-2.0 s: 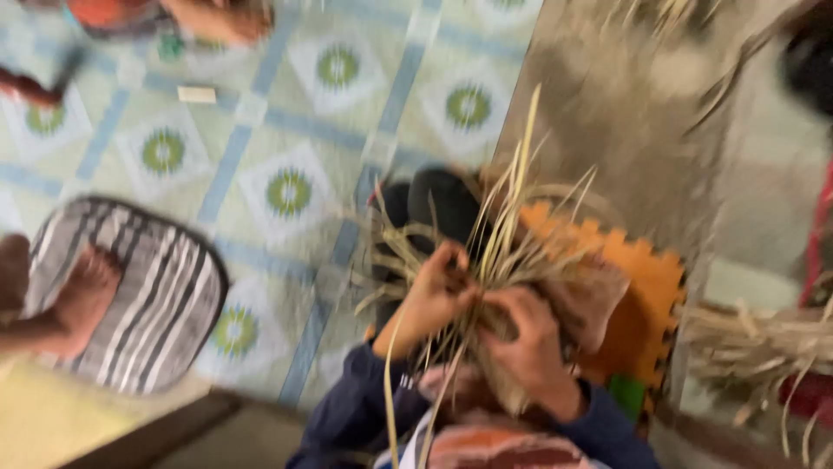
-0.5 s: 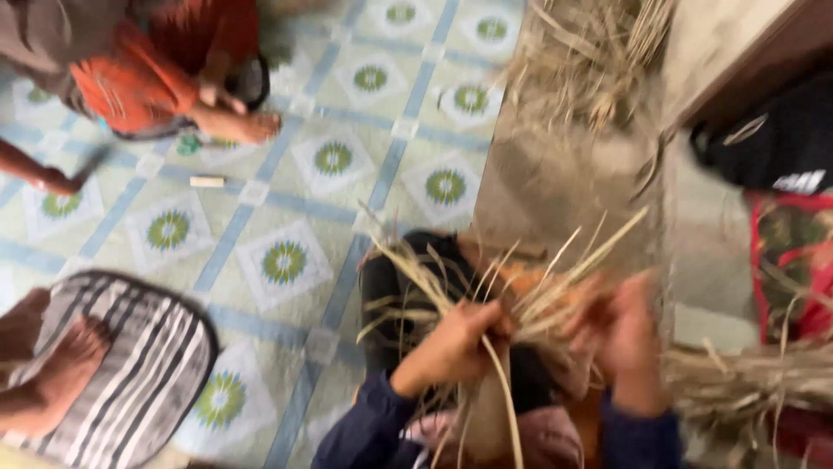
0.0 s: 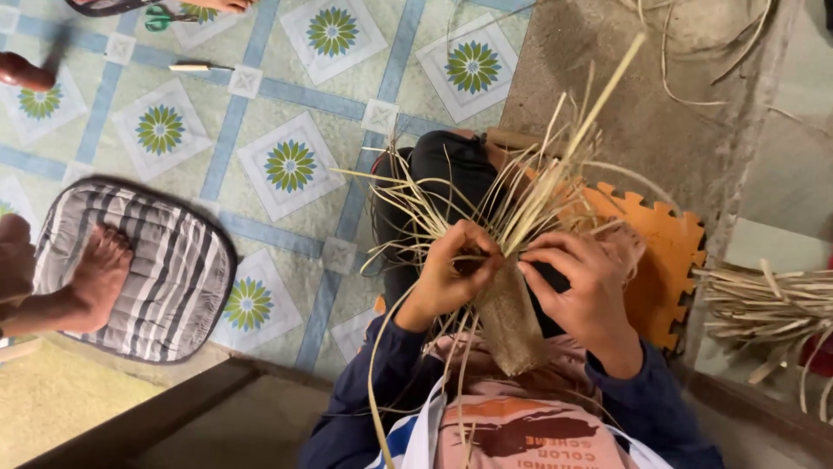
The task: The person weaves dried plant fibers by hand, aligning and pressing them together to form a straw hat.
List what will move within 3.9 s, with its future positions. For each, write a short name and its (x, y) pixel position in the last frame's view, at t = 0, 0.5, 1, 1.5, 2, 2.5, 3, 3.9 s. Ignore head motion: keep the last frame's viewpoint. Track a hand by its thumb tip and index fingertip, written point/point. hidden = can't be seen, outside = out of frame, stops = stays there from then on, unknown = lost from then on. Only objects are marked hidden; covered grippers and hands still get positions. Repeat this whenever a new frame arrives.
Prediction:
right hand: (520, 259)/(523, 260) (522, 264)/(524, 270) (523, 279)/(520, 270) (513, 256)/(525, 254) (537, 259)/(547, 258) (519, 259)/(521, 258) (520, 242)/(532, 236) (496, 272)/(496, 276)

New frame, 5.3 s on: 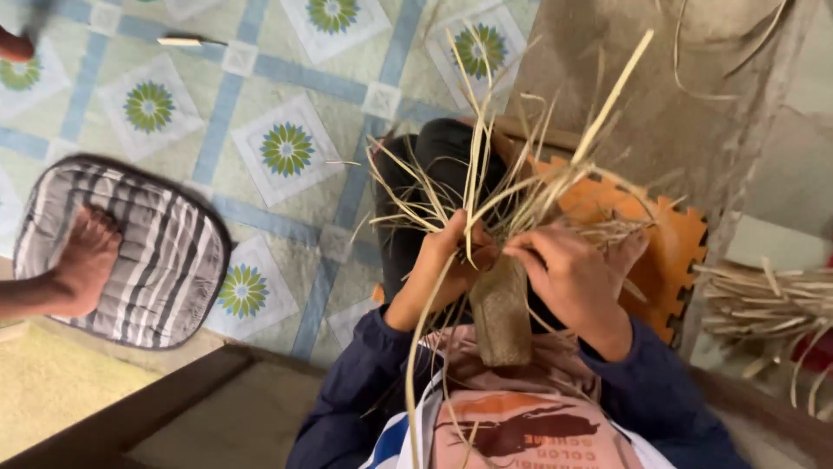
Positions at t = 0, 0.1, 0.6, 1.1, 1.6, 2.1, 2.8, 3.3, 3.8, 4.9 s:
partly woven straw tube with loose fiber ends: (498, 284) (502, 288) (504, 278) (506, 283) (506, 285) (512, 291) (511, 280) (513, 271) (510, 266) (514, 257)
left hand: (460, 212)/(474, 242) (495, 252)/(482, 242) (494, 254)/(477, 244) (496, 253)/(498, 246) (497, 262)/(505, 250) (497, 264)/(504, 260) (500, 248)/(507, 238) (504, 252)/(495, 255) (496, 235)/(490, 238) (510, 227)/(510, 189)
right hand: (510, 251)/(514, 247) (510, 248)/(516, 243) (461, 305)/(475, 289) (503, 285)/(501, 281) (519, 250)/(515, 238) (508, 247)/(519, 239) (513, 255)/(512, 248) (589, 185)/(604, 145) outside (511, 234)/(516, 215)

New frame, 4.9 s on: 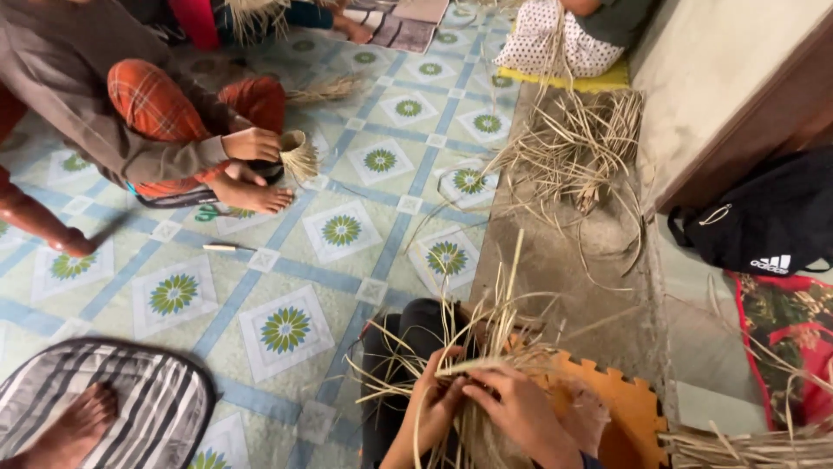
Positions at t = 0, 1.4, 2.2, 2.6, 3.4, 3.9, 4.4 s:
partly woven straw tube with loose fiber ends: (474, 414) (473, 438) (473, 439) (474, 438) (468, 442) stops
left hand: (467, 383)/(464, 351) (279, 359)/(295, 371) (461, 410)/(462, 411) (455, 404)/(459, 412) (452, 406)/(454, 383) stops
right hand: (469, 392)/(472, 379) (465, 414)/(478, 424) (478, 406)/(483, 379) (500, 463)/(516, 464) (475, 415)/(478, 404) (469, 421)/(473, 405) (459, 433)/(456, 437)

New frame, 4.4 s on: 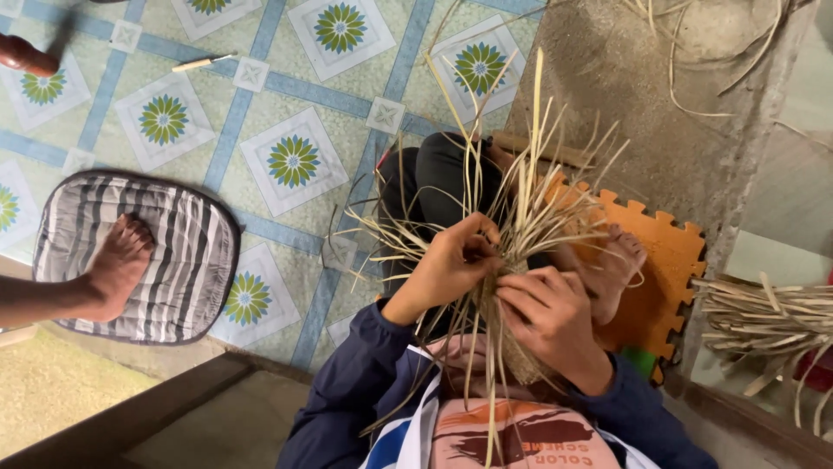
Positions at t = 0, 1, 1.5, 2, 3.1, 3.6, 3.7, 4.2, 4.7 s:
partly woven straw tube with loose fiber ends: (508, 297) (515, 303) (524, 292) (518, 285) (527, 287) (527, 284) (523, 286) (525, 285) (525, 293)
left hand: (496, 261)/(498, 240) (515, 268)/(502, 245) (506, 269)/(510, 249) (497, 263)/(499, 236) (519, 263)/(512, 250) (521, 255)/(511, 245) (519, 256)/(508, 245) (520, 259)/(527, 246) (509, 266)/(518, 248)
right hand: (499, 288)/(495, 293) (516, 278)/(514, 270) (540, 241)/(539, 244) (556, 232)/(545, 233) (540, 261)/(539, 245) (528, 274)/(529, 269) (519, 284)/(520, 277) (515, 294)/(510, 281) (567, 281)/(572, 271)

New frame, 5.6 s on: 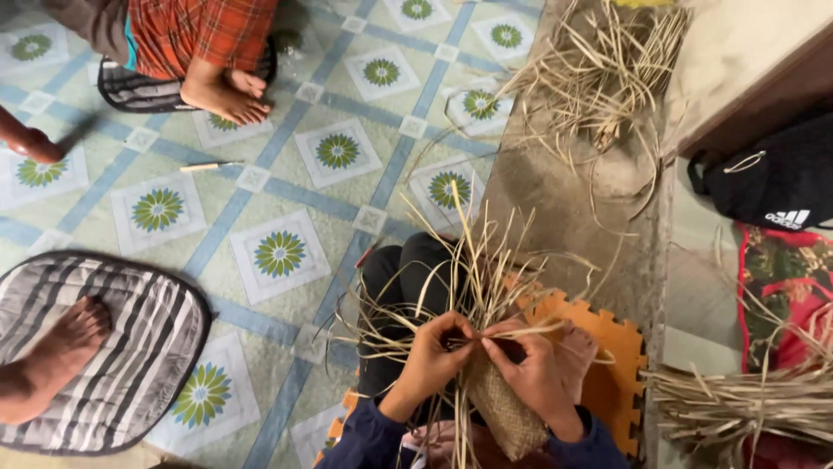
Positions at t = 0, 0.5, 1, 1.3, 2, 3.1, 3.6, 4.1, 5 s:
partly woven straw tube with loose fiber ends: (489, 375) (491, 375) (486, 370) (484, 374) (493, 370) (480, 384) (478, 376) (477, 387) (485, 389)
left hand: (473, 347)/(472, 339) (472, 350)/(481, 342) (474, 343)/(481, 316) (480, 348)/(478, 334) (477, 341)/(473, 336) (465, 349)/(460, 336) (466, 358)/(460, 335) (468, 366)/(461, 336) (473, 360)/(465, 334)
right hand: (485, 346)/(485, 336) (495, 342)/(492, 335) (491, 349)/(488, 332) (488, 350)/(484, 316) (486, 335)/(486, 325) (473, 352)/(480, 358) (468, 377)/(468, 376) (477, 374)/(474, 371) (483, 356)/(497, 355)

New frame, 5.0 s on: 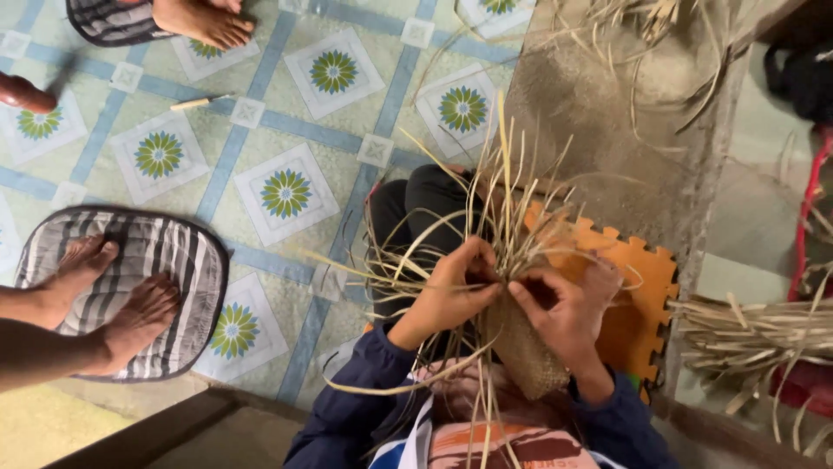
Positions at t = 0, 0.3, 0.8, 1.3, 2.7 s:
partly woven straw tube with loose fiber ends: (510, 320) (513, 318) (502, 300) (483, 176) (508, 292)
left hand: (498, 291)/(491, 265) (496, 286)/(494, 269) (499, 281)/(494, 266) (437, 148)/(420, 149) (503, 272)/(497, 262)
right hand: (509, 288)/(525, 287) (502, 311)/(505, 297) (483, 325)/(478, 305) (454, 311)/(469, 285) (484, 329)/(475, 320)

